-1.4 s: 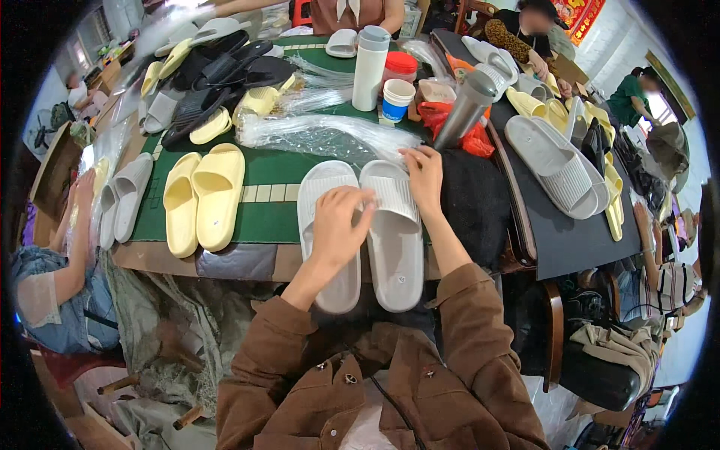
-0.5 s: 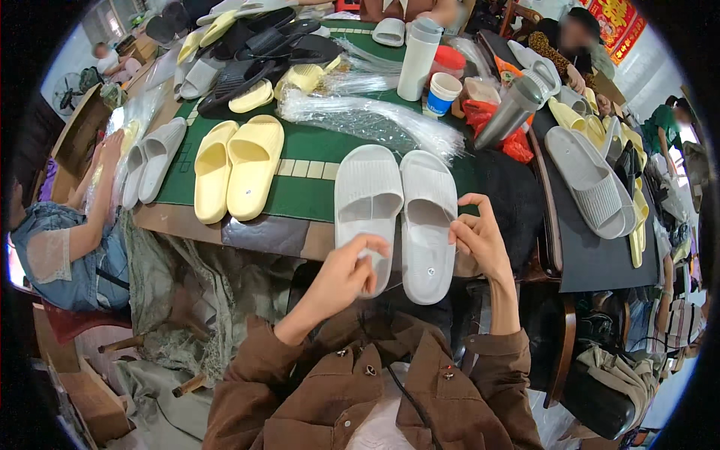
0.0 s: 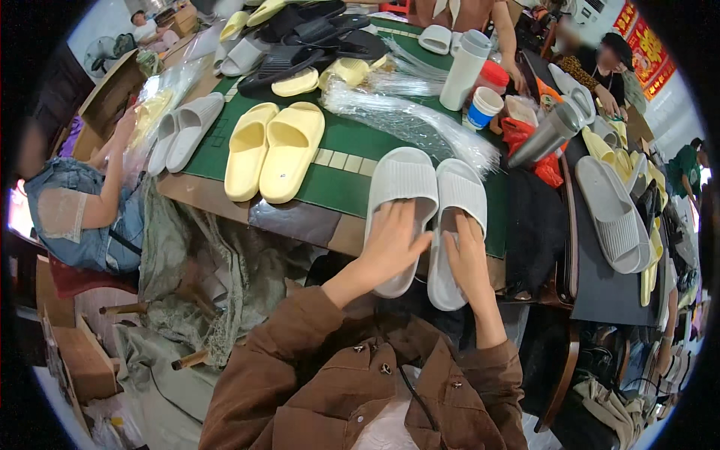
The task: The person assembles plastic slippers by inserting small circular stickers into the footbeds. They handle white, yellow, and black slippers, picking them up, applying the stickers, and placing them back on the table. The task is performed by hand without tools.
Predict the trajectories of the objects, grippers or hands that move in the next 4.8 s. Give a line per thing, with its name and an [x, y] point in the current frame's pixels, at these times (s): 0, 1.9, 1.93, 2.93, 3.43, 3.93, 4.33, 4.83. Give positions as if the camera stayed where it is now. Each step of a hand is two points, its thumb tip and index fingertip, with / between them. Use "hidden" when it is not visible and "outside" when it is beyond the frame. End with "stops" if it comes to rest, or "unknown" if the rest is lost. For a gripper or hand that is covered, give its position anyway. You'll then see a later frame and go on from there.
light gray slipper: [399, 216] [399, 214] [398, 215] [381, 209] [273, 164] [263, 161] stops
light gray slipper with sticker: [458, 231] [452, 235] [452, 236] [435, 228] [320, 178] [306, 174] stops
light gray slipper with sticker: [609, 214] [609, 214] [609, 214] [609, 214] [608, 215] [573, 314] [582, 283] [577, 259]
left hand: [425, 236]/[412, 199] [443, 217]/[422, 206] [442, 217]/[422, 206] [419, 206]/[398, 200] [304, 154]/[282, 158] [295, 152]/[278, 152] [289, 172]/[270, 151] [294, 179]/[276, 157]
right hand: [453, 231]/[456, 214] [422, 153]/[427, 155] [422, 153]/[427, 155] [641, 252]/[644, 251] [634, 237]/[639, 236] [621, 286]/[617, 278] [625, 282]/[629, 281] [620, 275]/[620, 266]

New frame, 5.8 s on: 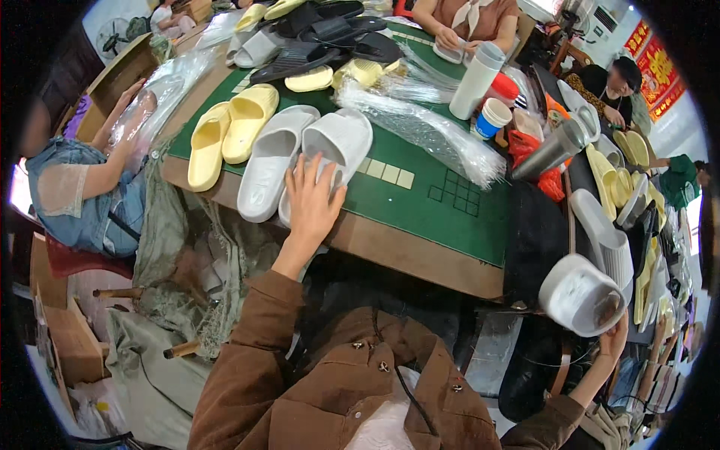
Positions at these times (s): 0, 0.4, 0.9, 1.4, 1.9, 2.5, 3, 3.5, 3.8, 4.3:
light gray slipper: [602, 240] [534, 220] [433, 220] [396, 224] [412, 228] stops
light gray slipper with sticker: [582, 296] [521, 319] [470, 291] [457, 263] [465, 246] stops
left hand: [340, 188]/[332, 165] [429, 239]/[433, 183] [397, 216]/[399, 182] [376, 205]/[374, 181] [391, 218]/[385, 188] [439, 226]/[454, 195] stops
right hand: [623, 305]/[619, 292] [584, 288]/[583, 249] [509, 234]/[489, 189] [471, 209]/[470, 202] [466, 184]/[465, 177] [609, 91]/[601, 66] [498, 175]/[497, 169] [490, 160]/[486, 154] [489, 167]/[487, 160] [488, 166]/[489, 163]

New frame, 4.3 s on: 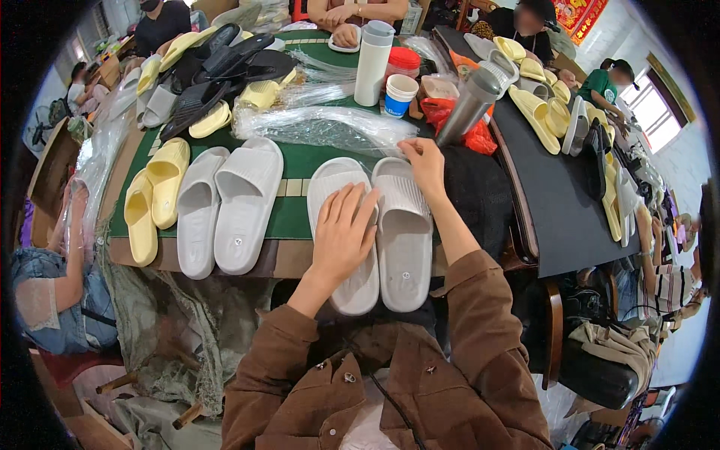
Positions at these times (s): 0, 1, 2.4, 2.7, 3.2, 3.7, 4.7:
thin clear plastic tie: [399, 146] [391, 292] hidden hidden [366, 162] [356, 158] [371, 150]
left hand: [371, 229]/[376, 190] [347, 274]/[358, 270] [387, 230]/[365, 213] [387, 228]/[366, 216] [387, 222]/[366, 212] [387, 222]/[370, 215] [368, 159]/[367, 150]
right hand: [407, 144]/[407, 141] [430, 260]/[426, 240] [386, 212]/[384, 222] [399, 221]/[397, 216] [374, 159]/[377, 157] [362, 151]/[356, 152] [378, 157]/[375, 155]

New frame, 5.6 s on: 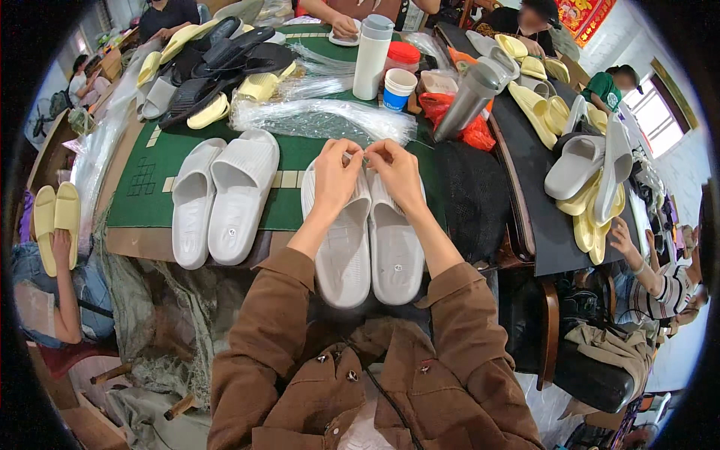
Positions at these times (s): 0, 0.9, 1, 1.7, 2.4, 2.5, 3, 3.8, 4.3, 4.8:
light gray slipper: [339, 232] [339, 232] [339, 232] [345, 229] [316, 214] [301, 208] [197, 198] stops
light gray slipper with sticker: [396, 231] [396, 231] [396, 231] [398, 229] [376, 214] [363, 205] [248, 193] [241, 185] [240, 195] [240, 195]
light gray slipper: [575, 166] [575, 166] [575, 166] [575, 166] [580, 171] [588, 178] [567, 185] [384, 221] [356, 219] [315, 223]
light gray slipper with sticker: [613, 169] [613, 169] [613, 169] [620, 162] [621, 163] [625, 166] [589, 156] [406, 163] [403, 204] [369, 223]
thin clear plastic tie: [363, 153] [384, 145] [389, 143] hidden hidden hidden hidden hidden hidden hidden
left hand: [360, 153]/[358, 151] [362, 161]/[362, 158] [362, 161]/[363, 159] [375, 173]/[380, 164] [359, 241]/[360, 210] [340, 229]/[343, 200] [224, 207]/[226, 186] [259, 203]/[257, 184] [334, 212]/[329, 179] [299, 204]/[299, 172]
right hand: [371, 153]/[370, 152] [422, 124]/[418, 124] [432, 122]/[428, 122] [603, 198]/[604, 193] [601, 167]/[618, 174] [605, 170]/[617, 169] [592, 168]/[595, 160] [421, 186]/[423, 165] [416, 191]/[408, 177] [404, 200]/[395, 183]

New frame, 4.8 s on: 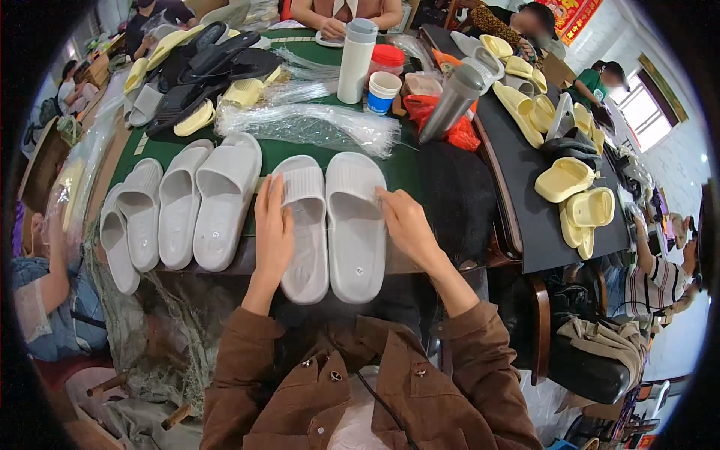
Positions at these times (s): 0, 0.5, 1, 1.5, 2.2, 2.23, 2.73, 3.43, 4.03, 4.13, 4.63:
light gray slipper: [302, 228] [327, 236] [327, 236] [327, 236] [327, 236] [327, 236] [327, 236] [327, 236] [333, 240] stops
light gray slipper with sticker: [356, 227] [383, 234] [383, 234] [383, 234] [383, 234] [383, 234] [383, 234] [383, 234] [391, 239] stops
thin clear plastic tie: hidden hidden hidden hidden [355, 221] [356, 230] [360, 264] [359, 248] hidden hidden hidden
left hand: [285, 210]/[285, 178] [312, 223]/[315, 189] [317, 226]/[318, 191] [321, 228]/[323, 192] [348, 219]/[353, 194] [348, 215]/[354, 193] [319, 245]/[338, 242] [343, 271]/[354, 260] [372, 259]/[344, 214] [376, 258]/[347, 213] [380, 236]/[357, 226]
right hand: [390, 203]/[381, 186] [526, 57]/[505, 41] [395, 152]/[388, 146] [405, 145]/[399, 142] [387, 234]/[371, 231] [382, 252]/[365, 251] [394, 275]/[377, 281] [380, 240]/[366, 236] [385, 229]/[386, 217] [380, 223]/[380, 220] [374, 214]/[375, 220]

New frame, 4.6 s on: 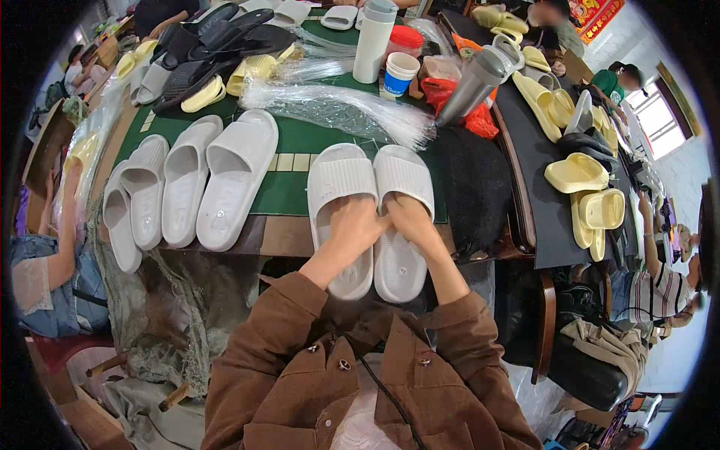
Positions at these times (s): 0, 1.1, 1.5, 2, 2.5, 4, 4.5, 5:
thin clear plastic tie: hidden [372, 146] [360, 141] [381, 149] [376, 131] [367, 135] [372, 132] [400, 140]
left hand: [391, 219]/[368, 208] [391, 210]/[369, 209] [392, 209]/[370, 211] [397, 216]/[370, 206] [373, 160]/[365, 148] [363, 141]/[363, 138] [364, 141]/[363, 143] [356, 138]/[359, 138]
right hand: [387, 197]/[387, 203] [378, 141]/[379, 144] [364, 141]/[367, 140] [387, 149]/[391, 149] [384, 127]/[389, 127] [372, 135]/[370, 133] [387, 125]/[383, 124] [449, 128]/[445, 127]

